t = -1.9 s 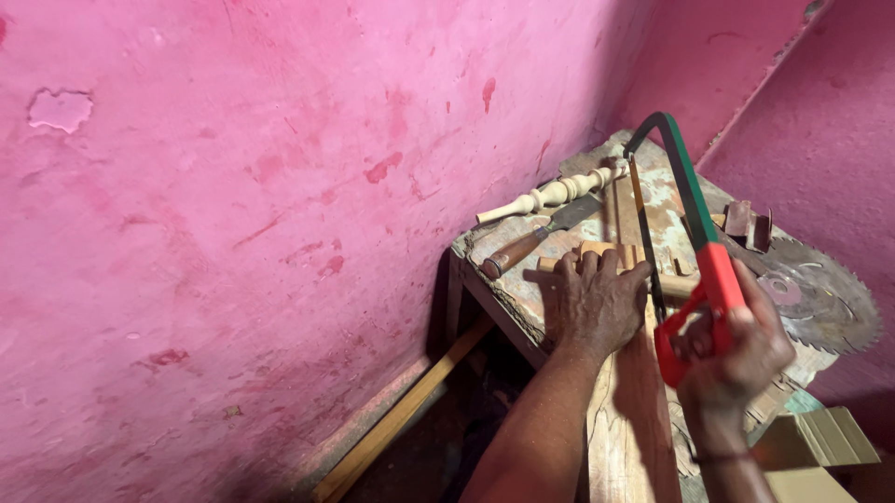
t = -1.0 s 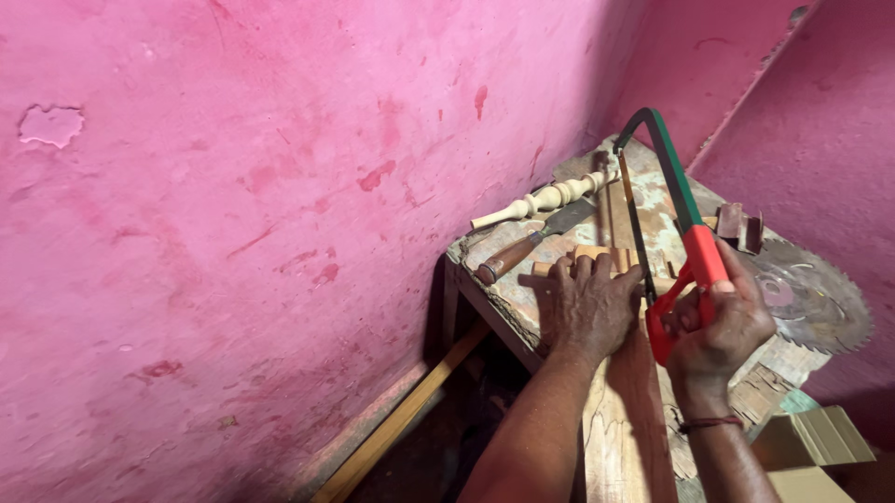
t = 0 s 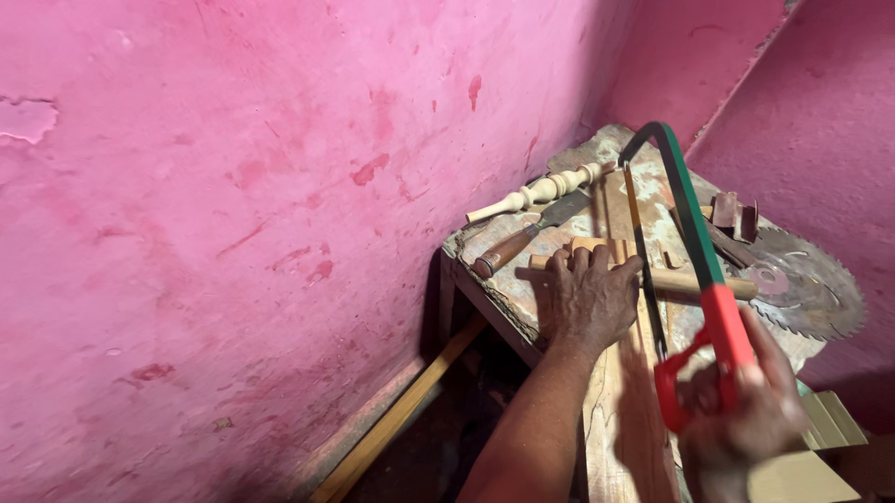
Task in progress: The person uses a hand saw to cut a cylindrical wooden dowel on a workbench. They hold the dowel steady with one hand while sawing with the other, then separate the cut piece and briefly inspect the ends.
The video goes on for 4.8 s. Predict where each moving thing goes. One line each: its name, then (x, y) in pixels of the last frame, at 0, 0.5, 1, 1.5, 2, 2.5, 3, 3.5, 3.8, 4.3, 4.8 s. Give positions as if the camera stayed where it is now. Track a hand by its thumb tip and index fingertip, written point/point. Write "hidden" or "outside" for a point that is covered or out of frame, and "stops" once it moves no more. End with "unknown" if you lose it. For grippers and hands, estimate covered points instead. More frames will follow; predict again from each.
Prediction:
hacksaw with green frame and red handle: (709, 274) (690, 202) (714, 274) (705, 257) (688, 196) (714, 285) (700, 226) (708, 237) (713, 256) (703, 226) (710, 284)
right hand: (751, 371)/(748, 315) (723, 272)/(714, 229) (756, 374)/(749, 319) (739, 353)/(738, 296) (731, 261)/(717, 221) (754, 385)/(750, 324) (745, 298)/(726, 254) (752, 313)/(740, 267) (756, 343)/(743, 286) (741, 302)/(730, 247) (752, 387)/(746, 320)

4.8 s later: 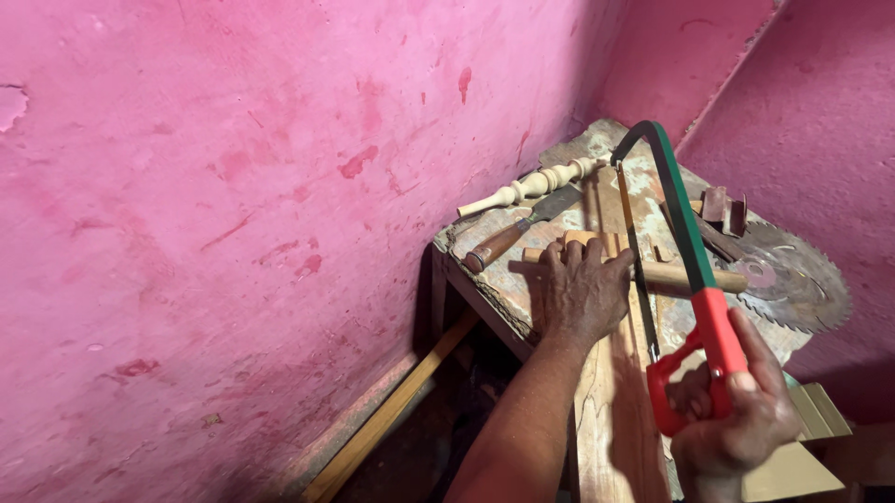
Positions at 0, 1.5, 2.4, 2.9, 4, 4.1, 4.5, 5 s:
hacksaw with green frame and red handle: (701, 278) (703, 284) (702, 268) (699, 237) (700, 266) (690, 222) (702, 258) (695, 224)
right hand: (741, 380)/(735, 314) (743, 387)/(739, 321) (742, 366)/(733, 302) (745, 322)/(731, 269) (745, 365)/(733, 300) (735, 301)/(716, 250) (739, 352)/(733, 290) (729, 310)/(722, 248)

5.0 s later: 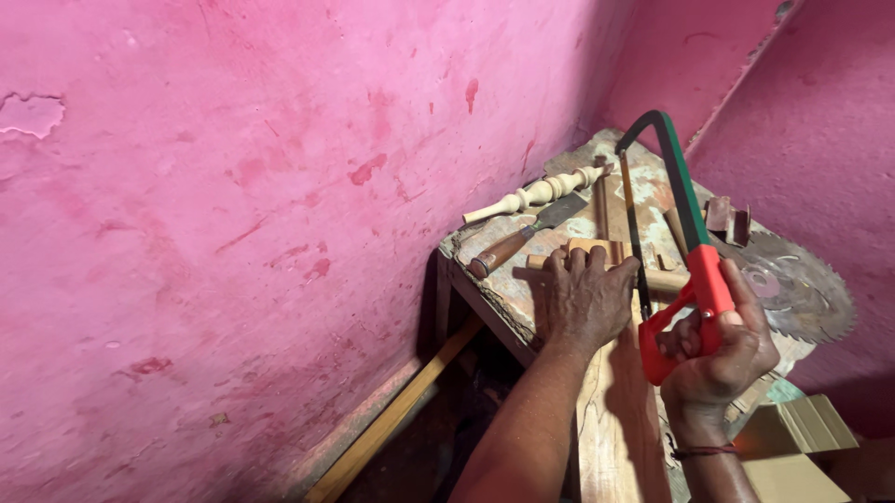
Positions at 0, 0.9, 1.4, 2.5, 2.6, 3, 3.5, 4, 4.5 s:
hacksaw with green frame and red handle: (696, 236) (701, 249) (709, 278) (695, 234) (703, 263) (695, 264) (713, 294) (687, 214) (702, 271)
right hand: (730, 321)/(723, 260) (735, 337)/(730, 276) (742, 376)/(737, 309) (731, 315)/(723, 257) (740, 357)/(734, 296) (736, 351)/(725, 294) (758, 400)/(750, 332) (722, 291)/(712, 236) (741, 366)/(735, 301)

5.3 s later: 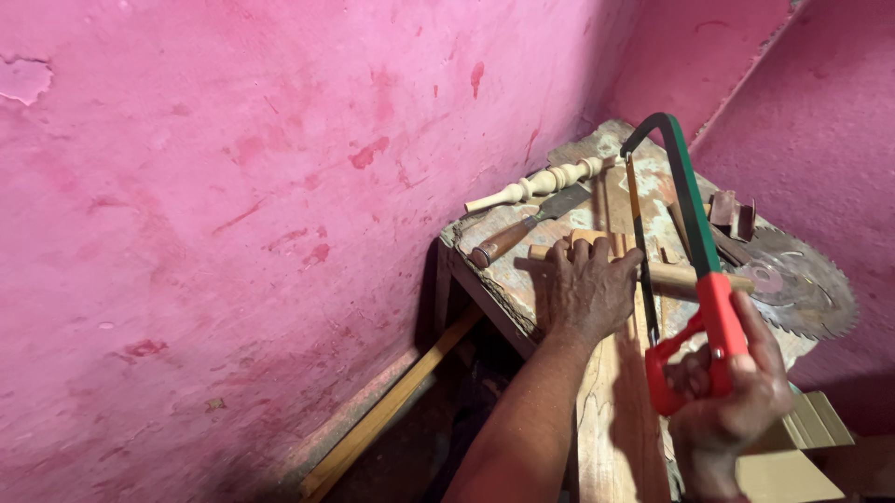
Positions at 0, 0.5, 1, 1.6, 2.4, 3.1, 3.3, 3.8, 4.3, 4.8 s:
hacksaw with green frame and red handle: (706, 263) (705, 237) (701, 213) (704, 253) (708, 258) (718, 289) (702, 229) (713, 292) (696, 209) (708, 264)
right hand: (741, 361)/(736, 294) (737, 325)/(730, 267) (731, 291)/(721, 236) (740, 351)/(736, 286) (741, 353)/(739, 289) (754, 398)/(748, 327) (734, 315)/(726, 258) (750, 391)/(744, 324) (728, 286)/(722, 233) (745, 359)/(739, 295)

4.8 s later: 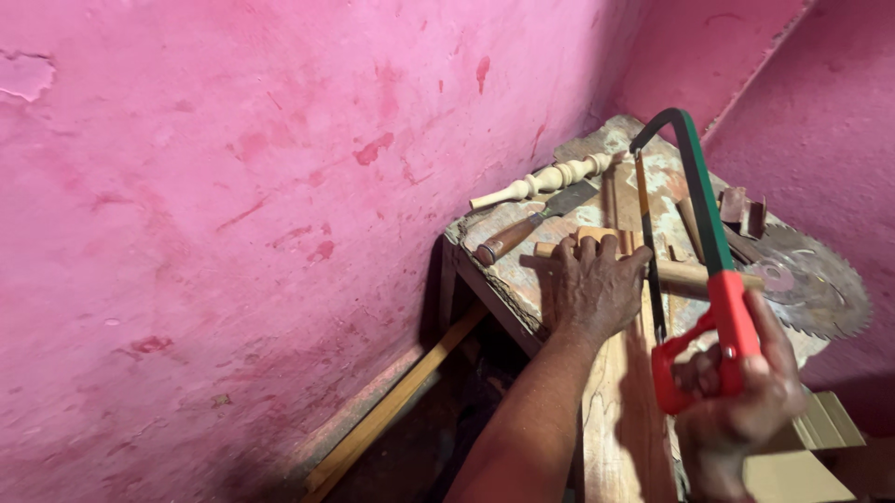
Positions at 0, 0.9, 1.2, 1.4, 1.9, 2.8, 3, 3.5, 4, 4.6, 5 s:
hacksaw with green frame and red handle: (719, 261) (711, 228) (714, 220) (724, 285) (709, 201) (704, 207) (724, 270) (704, 205) (727, 288) (716, 256) (710, 235)
right hand: (757, 357)/(751, 292) (744, 318)/(737, 259) (748, 302)/(742, 246) (765, 392)/(760, 320) (744, 280)/(734, 223) (742, 285)/(731, 231) (766, 373)/(758, 307) (740, 284)/(730, 226) (771, 404)/(763, 333) (754, 351)/(749, 288) (743, 324)/(738, 267)

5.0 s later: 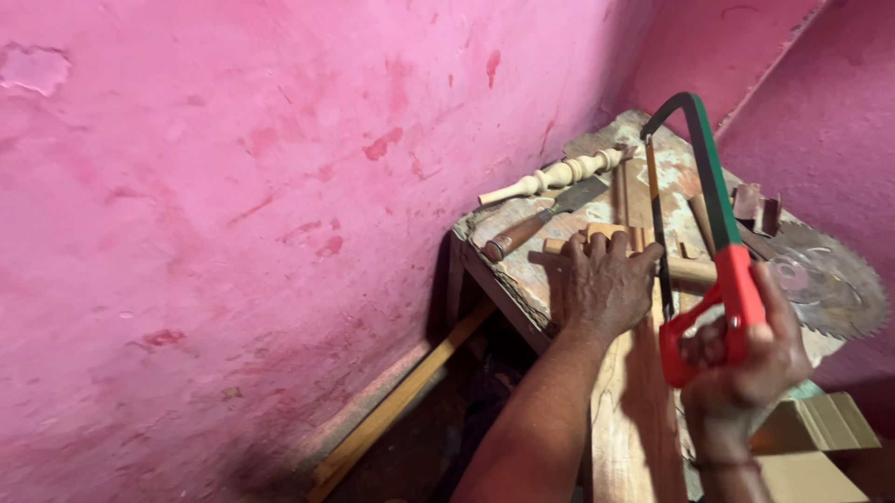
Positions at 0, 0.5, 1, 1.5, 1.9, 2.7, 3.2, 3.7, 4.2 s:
hacksaw with green frame and red handle: (726, 236) (738, 280) (719, 197) (740, 292) (717, 199) (716, 196) (737, 284) (722, 210) (725, 242)
right hand: (757, 328)/(754, 270) (778, 389)/(772, 316) (753, 279)/(742, 221) (779, 405)/(777, 329) (751, 276)/(743, 219) (749, 273)/(742, 217) (779, 398)/(776, 321) (755, 290)/(749, 233) (763, 336)/(757, 272)

